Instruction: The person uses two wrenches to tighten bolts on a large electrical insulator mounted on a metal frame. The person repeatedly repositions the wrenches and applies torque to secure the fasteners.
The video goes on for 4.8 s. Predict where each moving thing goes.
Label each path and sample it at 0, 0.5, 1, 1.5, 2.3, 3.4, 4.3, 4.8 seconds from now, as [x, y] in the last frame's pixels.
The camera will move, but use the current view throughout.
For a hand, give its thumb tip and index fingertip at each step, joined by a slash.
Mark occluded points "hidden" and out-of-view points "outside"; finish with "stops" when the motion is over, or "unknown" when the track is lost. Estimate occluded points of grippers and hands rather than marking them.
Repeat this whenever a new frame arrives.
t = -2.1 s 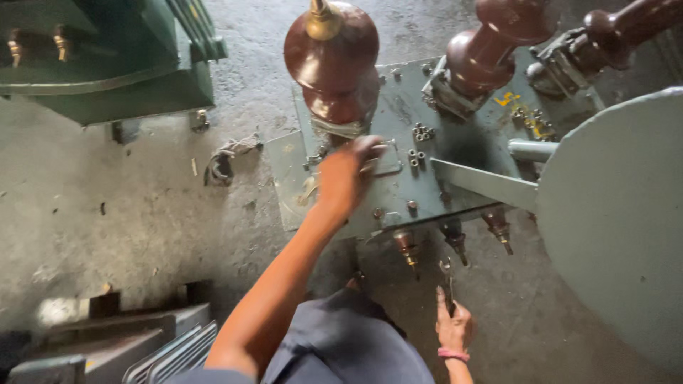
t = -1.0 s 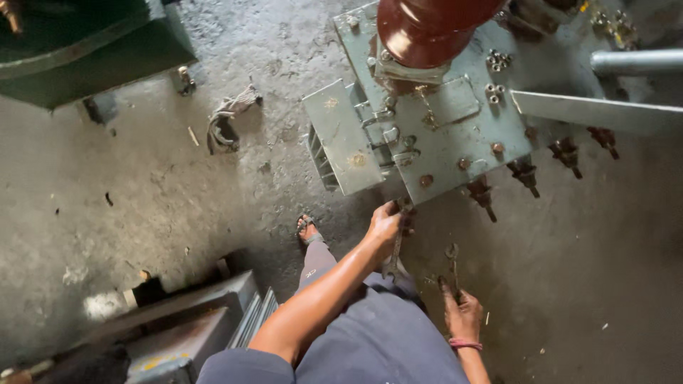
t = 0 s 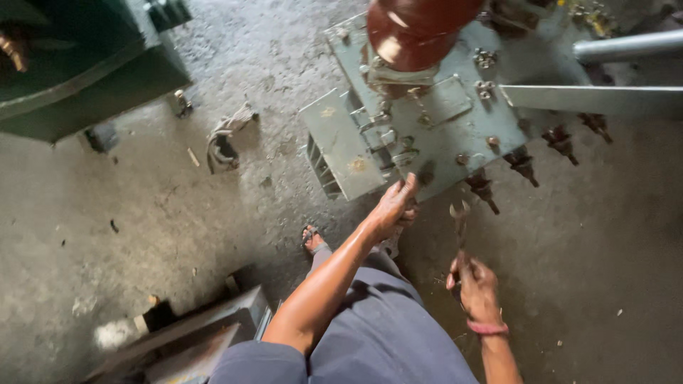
large open-ended steel wrench: [461, 243] [442, 206] [443, 200] [444, 197] [451, 155] hidden [425, 206] [453, 198]
slim open-ended steel wrench: [398, 219] [377, 236] hidden hidden [385, 217] hidden hidden hidden
left hand: [417, 178]/[417, 195] [422, 190]/[418, 189] [417, 177]/[417, 174] [422, 169]/[419, 169] [419, 171]/[420, 171] [419, 175]/[421, 168] [423, 165]/[420, 172] [422, 166]/[421, 167]
right hand: [459, 258]/[454, 275] [451, 214]/[450, 230] [505, 216]/[474, 219] [501, 192]/[487, 217] [500, 104]/[494, 131] [355, 101]/[371, 95] [414, 231]/[438, 218] [479, 202]/[470, 217]

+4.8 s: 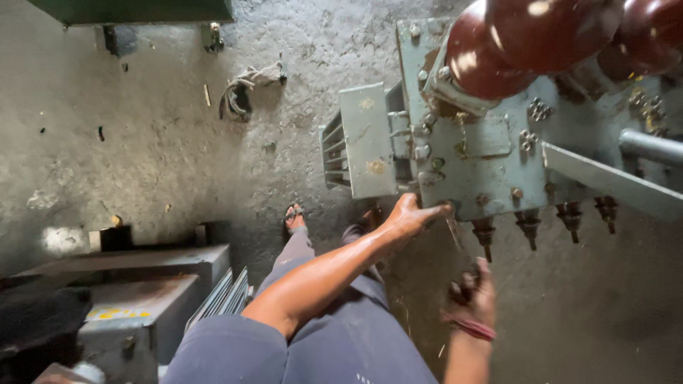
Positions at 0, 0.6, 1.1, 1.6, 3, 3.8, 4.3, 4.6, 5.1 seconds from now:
large open-ended steel wrench: [460, 249] [478, 240] [494, 231] [423, 228] [499, 161] [512, 175] [503, 169] [499, 170] [492, 158]
slim open-ended steel wrench: hidden [389, 240] [396, 226] [400, 227] [443, 259] [483, 261] [487, 257] [489, 253] [479, 235]
left hand: [449, 210]/[444, 209] [433, 206]/[437, 206] [430, 206]/[444, 202] [433, 208]/[443, 203] [462, 210]/[482, 208] [505, 247]/[516, 232] [502, 247]/[517, 238] [509, 237]/[516, 223] [493, 219]/[499, 209]
right hand: [485, 262]/[470, 274] [400, 153]/[387, 165] [574, 256]/[526, 245] [406, 233]/[402, 226] [488, 170]/[494, 197] [494, 178]/[498, 199] [485, 171]/[492, 192] stops

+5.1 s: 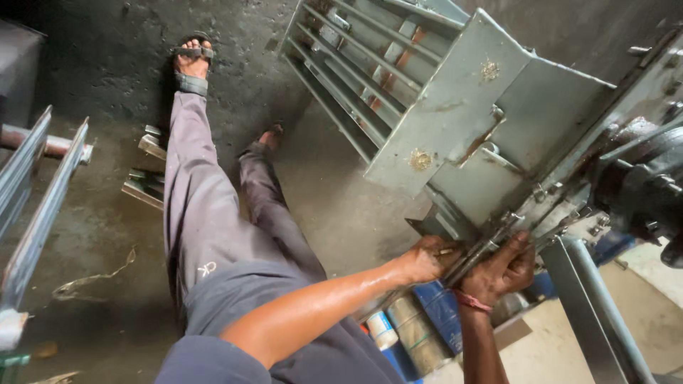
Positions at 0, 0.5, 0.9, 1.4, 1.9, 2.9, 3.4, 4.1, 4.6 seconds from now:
large open-ended steel wrench: [537, 230] [546, 208] [537, 202] [416, 254] [415, 262] [414, 268] [438, 256] [463, 243] [427, 238]
slim open-ended steel wrench: [440, 253] [429, 239] [395, 241] [374, 241] [365, 228] [367, 224] hidden hidden hidden
left hand: [466, 253]/[473, 244] [460, 252]/[475, 217] [416, 212]/[414, 190] [416, 228]/[426, 210] [408, 223]/[420, 214] [403, 218]/[414, 215] [405, 212]/[413, 213] [411, 225]/[421, 221] [412, 197]/[422, 191]
right hand: [523, 236]/[500, 248] [525, 210]/[505, 220] [519, 210]/[497, 224] [421, 261]/[398, 258] [414, 260]/[397, 269] [439, 294]/[416, 267] [487, 188]/[458, 160] [504, 274]/[487, 255] [405, 226]/[385, 216]

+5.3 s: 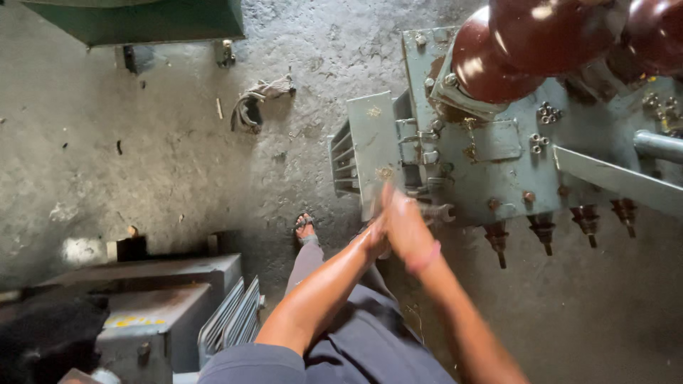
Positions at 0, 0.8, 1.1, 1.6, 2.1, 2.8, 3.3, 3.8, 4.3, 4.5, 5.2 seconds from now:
large open-ended steel wrench: [420, 211] [491, 251] [478, 261] [430, 175] [425, 173] [426, 168] [435, 212] [522, 150] [529, 136] [530, 142] [463, 302]
slim open-ended steel wrench: hidden [419, 247] [416, 247] [414, 251] [418, 259] [390, 226] [382, 239] [352, 222] [359, 215] [370, 209] [372, 214]
left hand: [431, 215]/[441, 208] [436, 221]/[436, 216] [430, 218]/[433, 215] [428, 212]/[433, 214] [430, 208]/[436, 214] [414, 208]/[414, 218] [407, 206]/[408, 213] [343, 180]/[345, 174] [364, 179]/[364, 173] [389, 171]/[395, 167] [409, 187]/[412, 191]
right hand: [382, 226]/[383, 211] [476, 276]/[487, 263] [464, 261]/[450, 269] [428, 174]/[443, 183] [424, 175]/[440, 185] [423, 173]/[440, 178] [432, 215]/[440, 204] [511, 154]/[524, 151] [513, 144]/[534, 147] [515, 149]/[535, 153] [449, 296]/[449, 305]

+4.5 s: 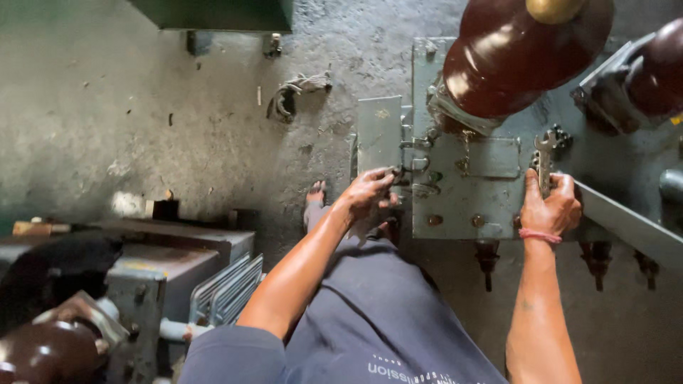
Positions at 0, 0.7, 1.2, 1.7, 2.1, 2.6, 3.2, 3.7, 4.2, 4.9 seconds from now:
large open-ended steel wrench: [544, 169] [444, 319] [412, 292] [418, 241] [440, 233] [439, 232] [441, 232] [447, 229] [448, 230] [461, 214]
slim open-ended steel wrench: [369, 210] [371, 216] [379, 218] [377, 200] [377, 205] [374, 205] [374, 207] [372, 216] [378, 225] [378, 222]
left hand: [393, 177]/[401, 174] [411, 195]/[415, 200] [411, 200]/[419, 202] [411, 192]/[414, 192] [434, 201]/[415, 202] [437, 198]/[419, 201] [435, 196]/[419, 196] [407, 200]/[402, 206] [400, 229]/[405, 204] [406, 223]/[411, 203]
right hand: [527, 174]/[549, 181] [431, 310]/[430, 318] [397, 291]/[400, 294] [414, 257]/[402, 262] [445, 238]/[444, 257] [458, 243]/[441, 269] [469, 249]/[455, 270] [474, 241]/[466, 263] [480, 240]/[468, 264] [500, 207]/[500, 223]

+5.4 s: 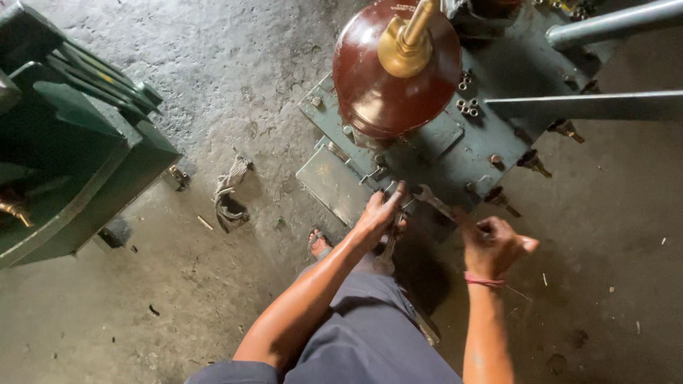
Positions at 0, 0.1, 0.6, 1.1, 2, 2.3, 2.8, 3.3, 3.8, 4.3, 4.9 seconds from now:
large open-ended steel wrench: [448, 212] [444, 214] [438, 215] [437, 209] [470, 203] [443, 216] [447, 217] [446, 217] [454, 216] [446, 206] [425, 169]
slim open-ended steel wrench: [392, 235] [391, 240] [391, 242] [383, 240] [389, 235] [394, 241] [394, 244] [394, 248] [395, 248] [392, 250] [386, 250]
left hand: [404, 186]/[396, 203] [414, 192]/[401, 205] [412, 193]/[397, 199] [397, 207]/[391, 216] [389, 184]/[395, 198] [415, 197]/[402, 204] [414, 199]/[403, 208] [417, 203]/[404, 215] [417, 199]/[398, 210] [413, 201]/[398, 214] [405, 206]/[402, 215]
right hand: [457, 211]/[477, 232] [446, 215]/[466, 236] [453, 215]/[470, 230] [462, 209]/[470, 227] [483, 204]/[503, 225] [452, 219]/[468, 238] [461, 222]/[474, 234] [459, 218]/[478, 233] [461, 219]/[477, 231] [471, 193]/[486, 212] [436, 124]/[458, 127]

